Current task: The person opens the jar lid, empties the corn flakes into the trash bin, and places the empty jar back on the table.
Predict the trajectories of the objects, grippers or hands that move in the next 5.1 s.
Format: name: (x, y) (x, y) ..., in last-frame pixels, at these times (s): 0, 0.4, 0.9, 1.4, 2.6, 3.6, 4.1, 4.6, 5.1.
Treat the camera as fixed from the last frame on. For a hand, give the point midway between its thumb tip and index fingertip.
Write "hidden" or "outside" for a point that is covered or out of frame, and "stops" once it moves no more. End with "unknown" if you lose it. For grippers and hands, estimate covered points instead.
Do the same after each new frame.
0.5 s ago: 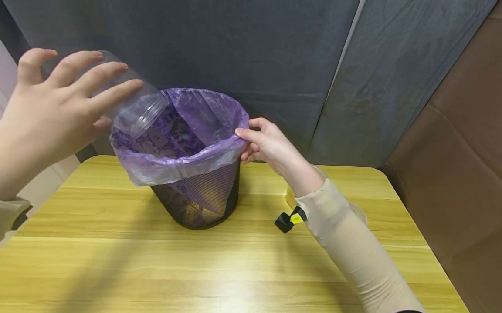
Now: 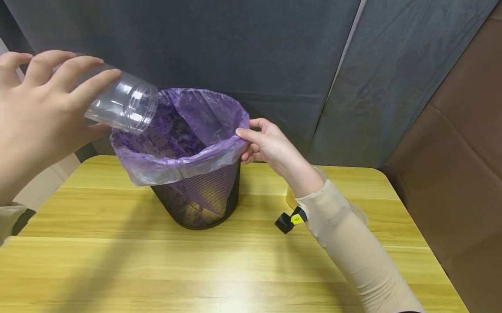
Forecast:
empty clear plastic jar: (110, 96) (103, 96) (98, 94) (86, 93) (58, 119) (71, 145) (76, 156) (81, 166) (84, 176)
left hand: (97, 104) (89, 102) (87, 95) (72, 99) (53, 123) (64, 146) (68, 159) (72, 168) (77, 178)

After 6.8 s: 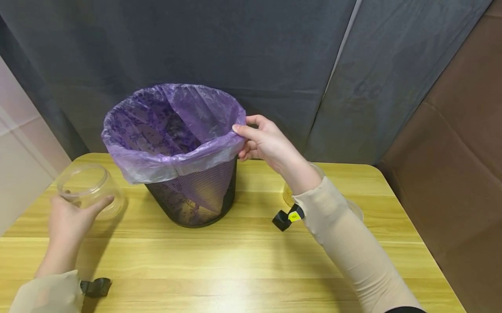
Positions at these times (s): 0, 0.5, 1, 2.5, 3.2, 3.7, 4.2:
empty clear plastic jar: (92, 192) (96, 194) hidden (101, 197) stops
right hand: (227, 125) (227, 125) (227, 125) (228, 126) (237, 125) (253, 123) (270, 129)

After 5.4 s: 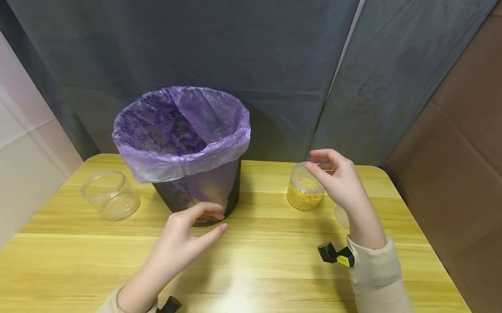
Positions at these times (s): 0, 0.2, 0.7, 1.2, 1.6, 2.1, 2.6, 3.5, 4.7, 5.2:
left hand: (215, 217) (225, 214) (245, 201) (256, 193) (265, 192) (271, 189) (275, 187) unknown
right hand: (296, 159) (299, 162) (300, 165) (301, 164) (299, 167) (297, 170) (296, 172) stops

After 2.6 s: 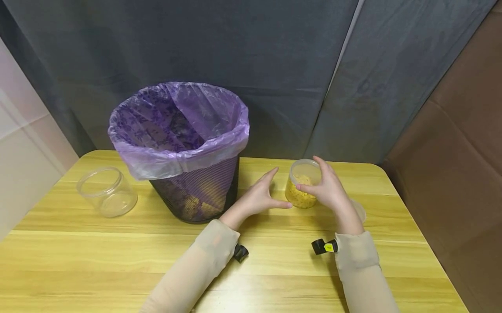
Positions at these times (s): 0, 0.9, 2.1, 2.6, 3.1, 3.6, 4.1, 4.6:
clear jar of corn flakes: (303, 186) (304, 187) (302, 189) (302, 189) (301, 191) (299, 193) (296, 198) (289, 207)
translucent round jar lid: (306, 174) (306, 174) (303, 175) (304, 174) (304, 176) (302, 179) (299, 184) (292, 193)
right hand: (295, 170) (295, 170) (292, 171) (293, 171) (292, 173) (288, 176) (285, 180) (279, 189)

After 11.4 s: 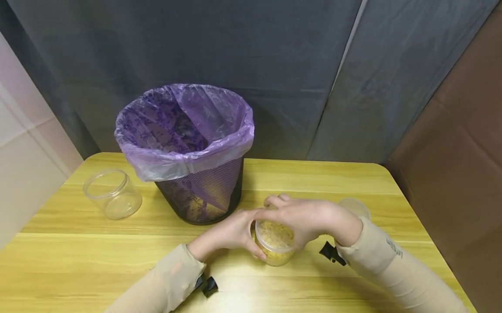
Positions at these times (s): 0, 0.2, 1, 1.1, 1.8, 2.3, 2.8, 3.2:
right hand: (263, 233) (258, 236) (257, 232) (257, 232) (260, 234) (252, 226) (257, 224) (258, 227)

